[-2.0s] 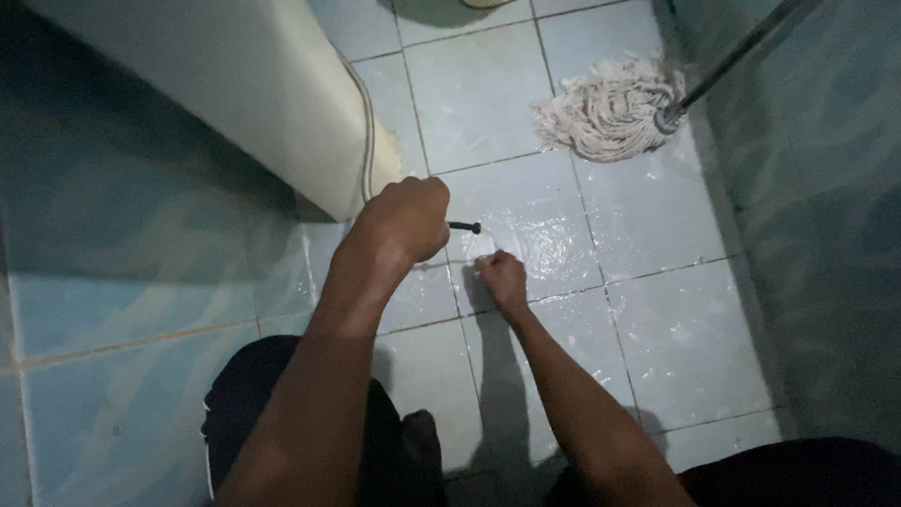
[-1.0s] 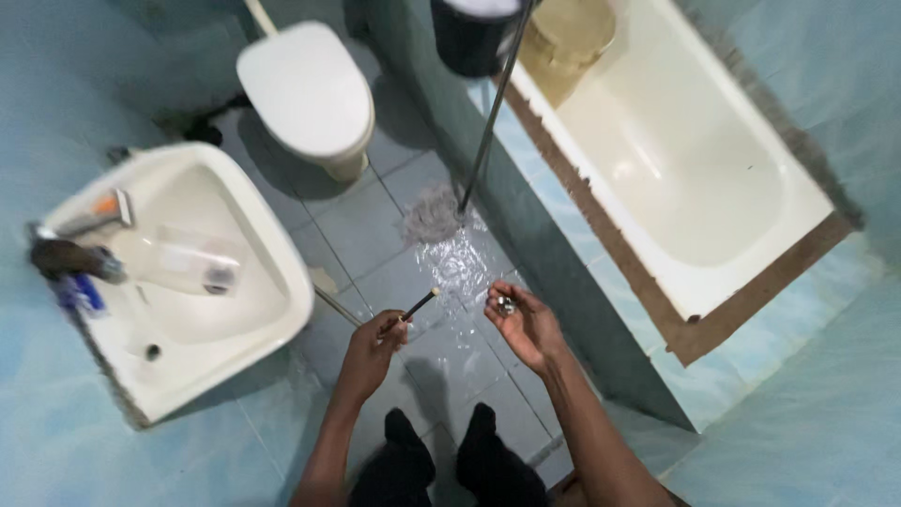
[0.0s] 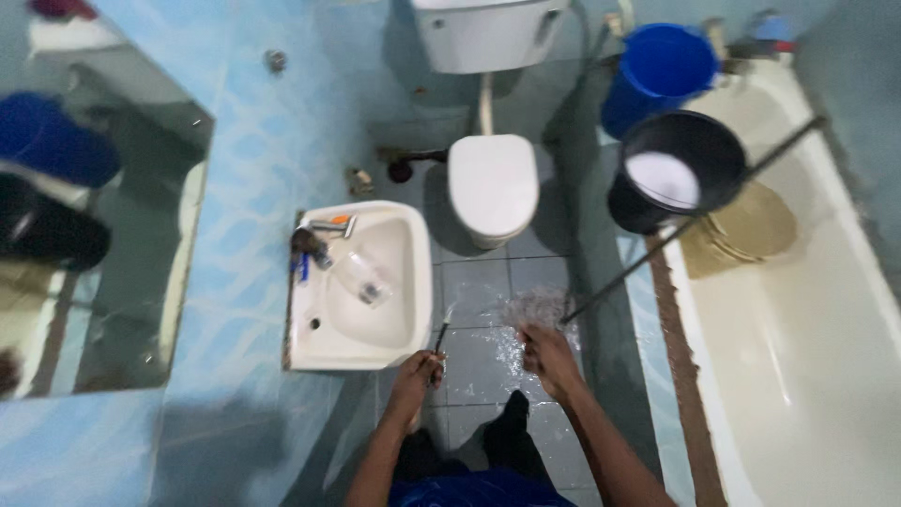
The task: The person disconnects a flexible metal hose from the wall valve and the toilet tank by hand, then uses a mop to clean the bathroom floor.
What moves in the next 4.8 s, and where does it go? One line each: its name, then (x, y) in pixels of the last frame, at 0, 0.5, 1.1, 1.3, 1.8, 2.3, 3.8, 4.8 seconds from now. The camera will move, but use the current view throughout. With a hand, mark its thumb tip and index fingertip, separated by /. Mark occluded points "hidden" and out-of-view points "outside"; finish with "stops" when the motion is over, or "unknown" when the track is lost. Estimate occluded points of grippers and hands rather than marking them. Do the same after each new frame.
flexible metal hose with black tip: (436, 349) (426, 335) (416, 321) (427, 322) (431, 305) hidden (432, 324) (464, 279)
clear plastic container: (362, 279) (365, 280) (396, 306) (371, 307) (364, 283) (365, 276) (306, 337) (301, 328)
small metal fitting: hidden hidden hidden hidden (339, 277) (345, 255) hidden hidden
left hand: (433, 358)/(443, 361) (425, 329)/(433, 339) (414, 329)/(419, 332) (427, 329)/(428, 333) (421, 327)/(426, 334) (415, 323)/(424, 323) (432, 331)/(437, 335) (464, 289)/(471, 283)
right hand: (523, 326)/(521, 339) (346, 272)/(340, 256) (342, 307)/(348, 301) (336, 310)/(345, 304) (341, 267)/(338, 271) (343, 243)/(340, 249) (299, 318)/(302, 297) (472, 321)/(472, 297)

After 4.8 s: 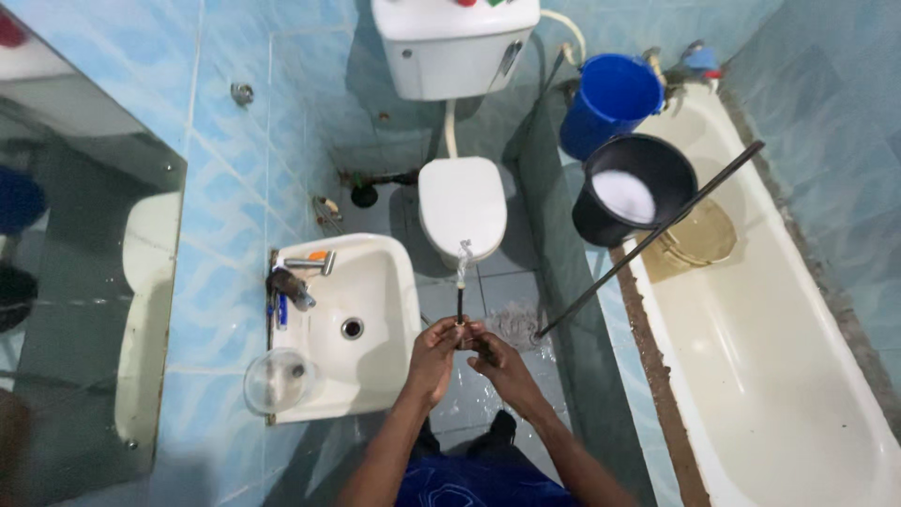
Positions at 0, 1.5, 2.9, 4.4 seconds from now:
flexible metal hose with black tip: (459, 318) (451, 364) (491, 339) (460, 483)
string mop with long handle: (641, 246) (641, 246) (650, 308) outside
left hand: (461, 330)/(467, 322) (454, 371)/(455, 376) (496, 341)/(494, 351) (456, 492)/(451, 498)
right hand: (470, 361)/(467, 335) (522, 374)/(515, 377) (664, 288)/(671, 288) outside

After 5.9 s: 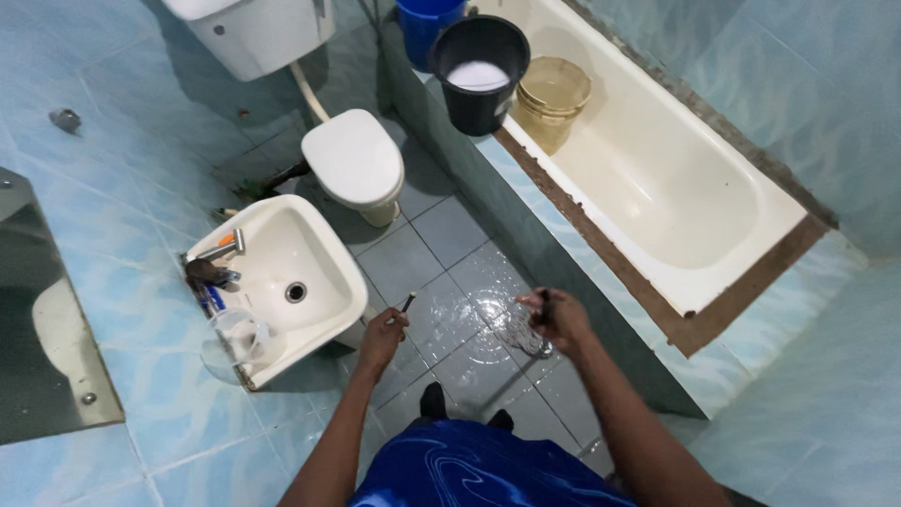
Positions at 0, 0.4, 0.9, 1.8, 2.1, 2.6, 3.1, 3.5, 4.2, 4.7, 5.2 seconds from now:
flexible metal hose with black tip: (398, 313) (362, 277) (340, 265) (311, 267) (344, 269) (404, 272) (451, 325) (419, 313) (407, 343) (411, 365) (422, 353)
string mop with long handle: (538, 318) (439, 298) (370, 292) (347, 290) (380, 276) (493, 292) (547, 383) (590, 422) (531, 344) (586, 424) (489, 405)
left hand: (404, 318)/(406, 325) (365, 287)/(374, 288) (344, 273)/(354, 277) (322, 282)/(323, 277) (319, 264)/(331, 250) (402, 284)/(404, 288) (447, 322)/(444, 328) (423, 316)/(418, 321) (410, 343)/(405, 348) (407, 369)/(404, 370) (421, 357)/(417, 360)
right hand: (547, 290)/(536, 290) (404, 281)/(403, 270) (337, 250)/(329, 236) (176, 322)/(141, 311) (250, 272)/(225, 252) (577, 291)/(584, 296) (619, 448)/(624, 449) outside (566, 397)/(567, 394) (678, 463)/(667, 453) (556, 439)/(561, 434)

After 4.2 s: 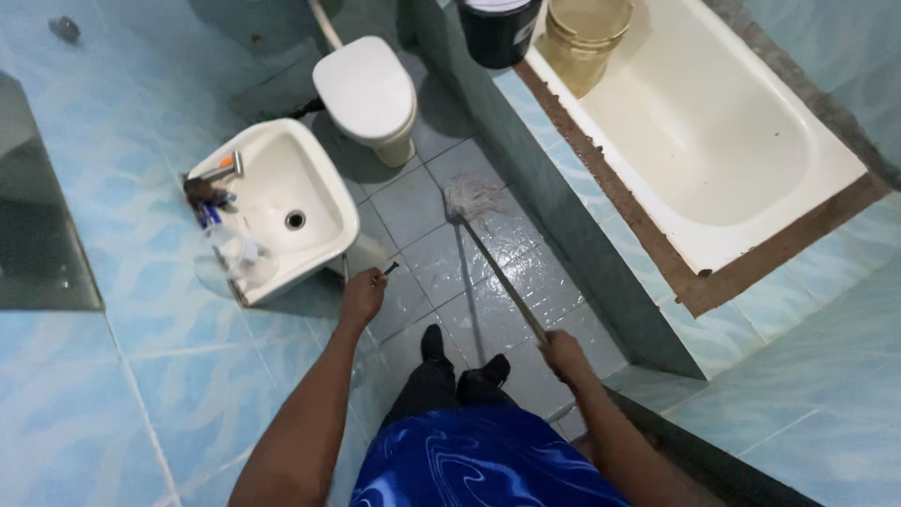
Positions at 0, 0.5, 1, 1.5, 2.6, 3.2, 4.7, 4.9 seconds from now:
flexible metal hose with black tip: (381, 276) (384, 297) (395, 287) (414, 263) (347, 200) (374, 178) (398, 145) (405, 172)
string mop with long handle: (510, 289) (555, 369) (462, 343) (555, 342) (539, 292) (456, 209) (530, 269) (489, 230)
left hand: (384, 276)/(380, 281) (380, 301)/(378, 302) (394, 291)/(391, 294) (416, 264)/(413, 268) (349, 204)/(356, 208) (376, 180)/(377, 189) (400, 153)/(404, 158) (408, 175)/(407, 182)
right hand: (537, 343)/(540, 340) (639, 415)/(632, 405) (523, 381)/(529, 378) (630, 419)/(638, 435) (597, 355)/(603, 349) (492, 268)/(499, 266) (555, 330)/(560, 330) (516, 288)/(522, 285)

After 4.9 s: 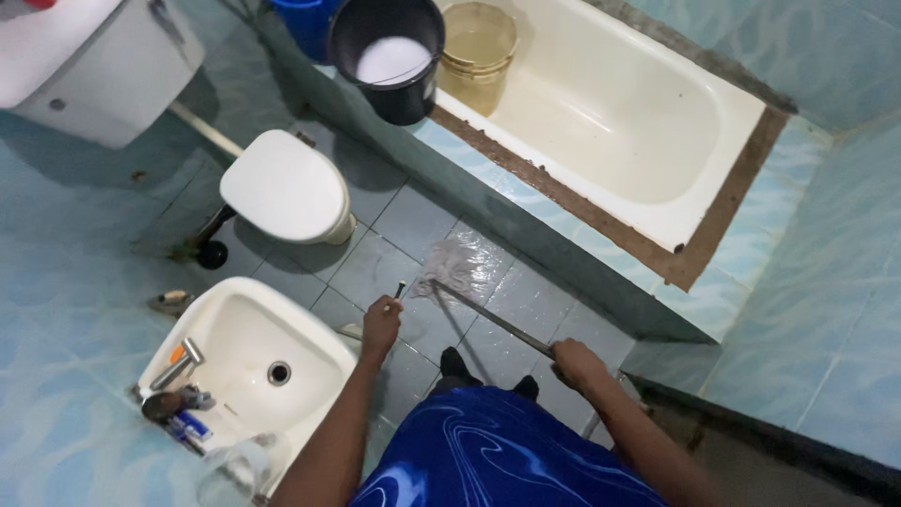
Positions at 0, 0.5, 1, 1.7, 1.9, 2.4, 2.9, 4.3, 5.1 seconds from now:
flexible metal hose with black tip: (393, 301) (388, 299) (474, 286) (381, 285) (364, 280) (300, 264) (248, 190) (119, 237) (166, 235)
string mop with long handle: (504, 324) (519, 330) (758, 340) (744, 331) (731, 329) hidden hidden hidden hidden
left hand: (397, 303)/(399, 311) (391, 308)/(394, 314) (477, 287)/(474, 296) (379, 286)/(390, 288) (362, 281)/(372, 282) (295, 264)/(304, 258) (249, 191)/(255, 183) (127, 238)/(127, 229) (155, 284)/(157, 286)
right hand: (556, 369)/(559, 361) (598, 377)/(597, 367) (857, 358)/(852, 368) (787, 315)/(805, 301) (565, 289)/(568, 267) (321, 281)/(319, 272) (261, 200)/(257, 204) (104, 227)/(113, 230) (157, 217)/(155, 213)

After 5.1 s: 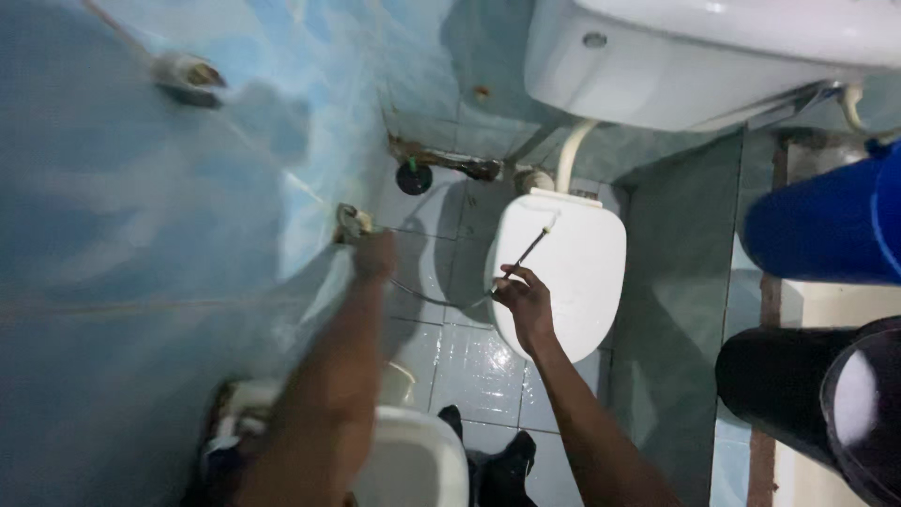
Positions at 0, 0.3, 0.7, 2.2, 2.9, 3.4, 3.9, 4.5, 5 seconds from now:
flexible metal hose with black tip: (476, 303) (475, 288) (461, 277) (455, 319) (445, 323) (439, 324) (429, 332) stops
left hand: (391, 247)/(390, 247) (366, 239)/(366, 239) (380, 242)/(383, 242) (385, 249)/(385, 239) (379, 251)/(387, 238) (371, 247)/(377, 240) (375, 245)/(378, 241) (375, 246)/(378, 239) (370, 251)/(374, 248)
right hand: (500, 285)/(502, 271) (499, 273)/(500, 258) (483, 261)/(483, 249) (484, 301)/(477, 294) (472, 304)/(467, 292) (463, 305)/(458, 293) (452, 308)/(446, 298) stops

